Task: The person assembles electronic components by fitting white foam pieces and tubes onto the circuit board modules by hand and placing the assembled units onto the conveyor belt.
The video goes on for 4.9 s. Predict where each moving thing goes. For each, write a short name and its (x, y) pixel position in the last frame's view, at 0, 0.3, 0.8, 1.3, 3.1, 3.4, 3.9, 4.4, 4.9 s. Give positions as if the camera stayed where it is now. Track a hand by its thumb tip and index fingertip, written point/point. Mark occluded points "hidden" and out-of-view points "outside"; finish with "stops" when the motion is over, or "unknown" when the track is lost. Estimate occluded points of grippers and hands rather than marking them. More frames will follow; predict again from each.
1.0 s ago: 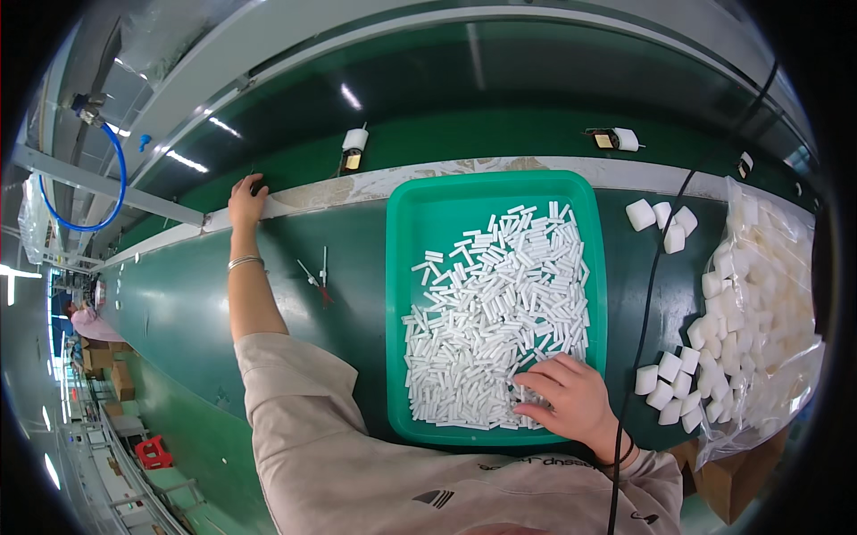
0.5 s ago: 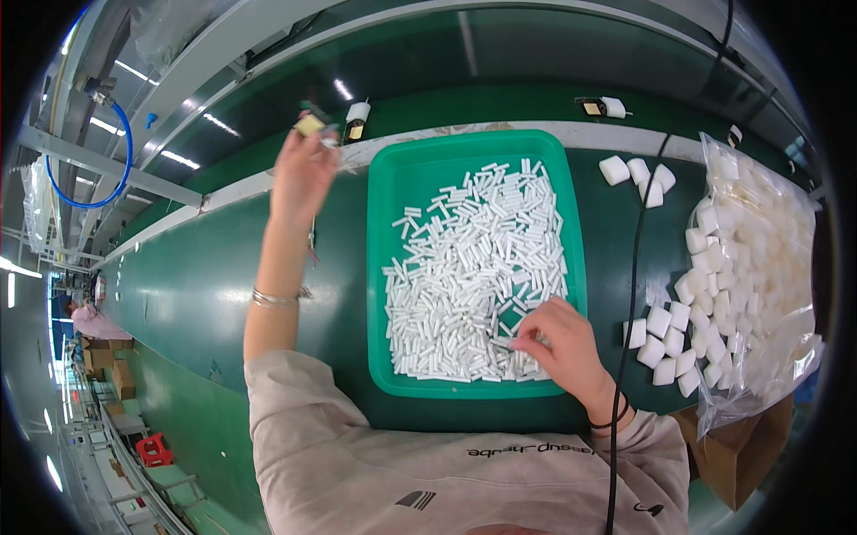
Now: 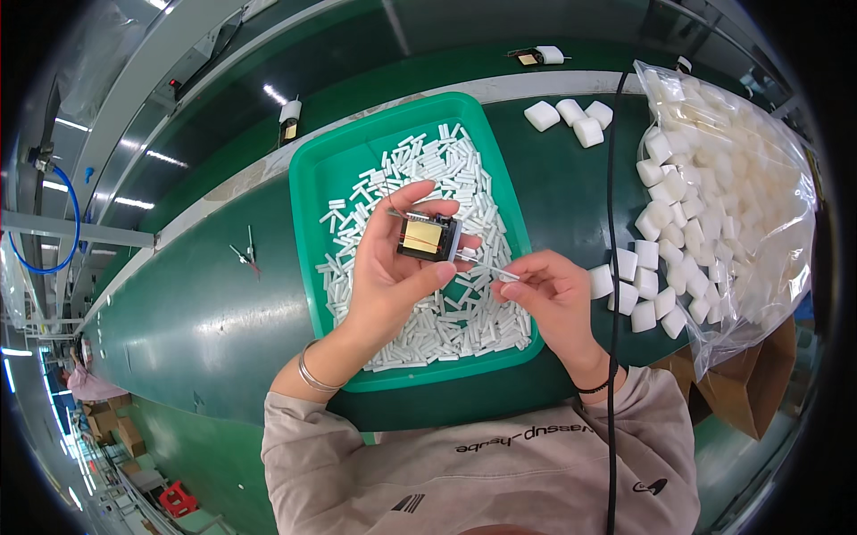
circuit board module: (427, 237) (413, 238) (443, 281) (456, 279) (404, 236) (420, 260) (432, 285) (443, 290) (443, 289)
small white tube: (505, 274) (500, 275) (520, 285) (496, 288) hidden (484, 253) (498, 274) hidden hidden
white foam piece: (624, 263) (624, 263) (624, 263) (624, 263) (457, 295) (492, 256) (502, 275) (504, 286) (506, 284)
left hand: (452, 268)/(422, 180) (440, 269)/(409, 186) (471, 304)/(453, 219) (480, 302)/(434, 195) (427, 250)/(400, 214) (453, 281)/(427, 240) (462, 306)/(444, 269) (471, 310)/(467, 271) (472, 303)/(460, 245)
right hand: (506, 291)/(507, 271) (510, 287)/(509, 269) (506, 291)/(510, 280) (499, 302)/(508, 287) (458, 313)/(455, 282) (493, 272)/(498, 235) (502, 289)/(525, 253) (484, 313)/(524, 278) (490, 305)/(492, 264)

